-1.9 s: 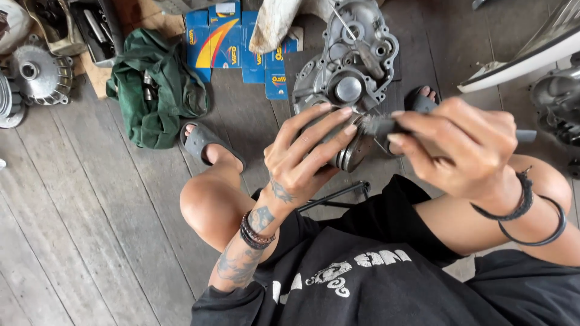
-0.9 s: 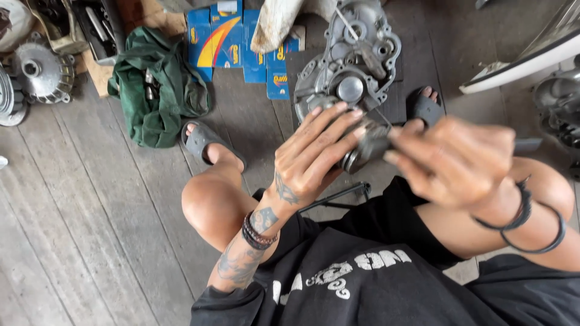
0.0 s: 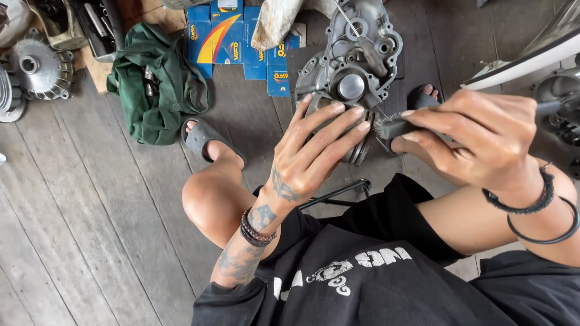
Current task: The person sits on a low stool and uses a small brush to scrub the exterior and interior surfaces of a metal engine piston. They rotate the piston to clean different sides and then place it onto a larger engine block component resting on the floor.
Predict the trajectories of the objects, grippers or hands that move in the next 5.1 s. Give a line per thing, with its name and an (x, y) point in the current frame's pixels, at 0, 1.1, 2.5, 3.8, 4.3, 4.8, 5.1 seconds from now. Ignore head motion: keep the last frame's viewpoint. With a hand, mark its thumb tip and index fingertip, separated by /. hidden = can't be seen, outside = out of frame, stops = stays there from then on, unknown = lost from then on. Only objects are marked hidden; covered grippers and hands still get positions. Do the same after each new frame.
metal engine piston: (347, 139) (357, 149) (363, 153) (329, 126) (340, 150) (365, 149) (368, 149)
small dark scrubbing brush: (440, 122) (465, 90) (460, 94) (427, 119) (440, 115) (461, 104) (471, 102)
left hand: (351, 135)/(365, 123) (359, 151)/(375, 135) (357, 169)/(359, 149) (299, 101)/(345, 102) (332, 167)/(358, 114) (364, 190)/(377, 106) (372, 193)/(376, 109)
right hand: (399, 137)/(412, 117) (411, 131)/(389, 133) (402, 151)/(384, 156) (433, 135)/(400, 104) (436, 146)/(413, 104) (417, 167)/(434, 115) (416, 174)/(436, 123)

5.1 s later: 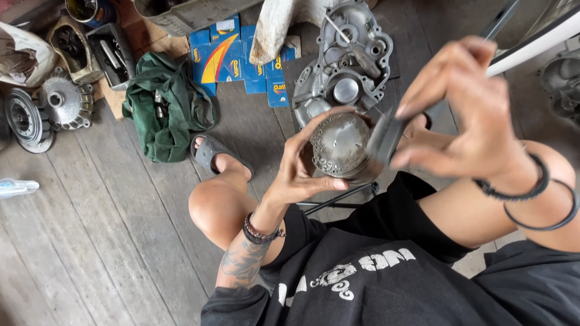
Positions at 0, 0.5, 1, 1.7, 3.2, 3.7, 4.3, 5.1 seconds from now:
metal engine piston: (343, 147) (341, 144) (332, 131) (333, 138) (331, 133) (329, 122) (322, 113) (330, 137)
small dark scrubbing brush: (433, 94) (427, 104) (421, 105) (430, 106) (424, 105) (410, 104) (383, 99) (398, 107)
left hand: (347, 188)/(348, 109) (350, 185)/(340, 105) (349, 168)/(324, 95) (350, 176)/(325, 103) (351, 175)/(324, 96) (351, 156)/(318, 85) (347, 144)/(312, 76) (338, 176)/(339, 98)
right hand: (391, 167)/(406, 117) (385, 178)/(400, 134) (366, 178)/(389, 132) (375, 183)/(400, 136) (373, 181)/(390, 131) (354, 165)/(379, 128) (346, 150)/(369, 118) (370, 173)/(381, 128)

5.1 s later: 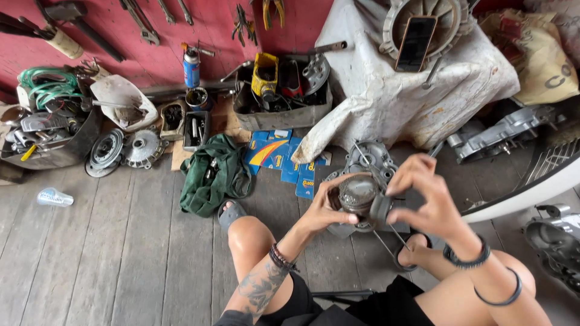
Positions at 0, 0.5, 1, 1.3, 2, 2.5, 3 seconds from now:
small dark scrubbing brush: (405, 183) (400, 188) (411, 177) (405, 182) (410, 172) (406, 180) (404, 180)
left hand: (360, 224)/(367, 176) (360, 224)/(363, 174) (358, 233)/(366, 181) (360, 225)/(366, 176) (360, 223)/(363, 176) (361, 223)/(364, 176) (368, 234)/(374, 182)
right hand: (384, 222)/(393, 196) (370, 234)/(382, 207) (386, 212)/(394, 185) (382, 218)/(390, 189) (386, 205)/(393, 180) (383, 219)/(388, 190) (371, 224)/(377, 194)

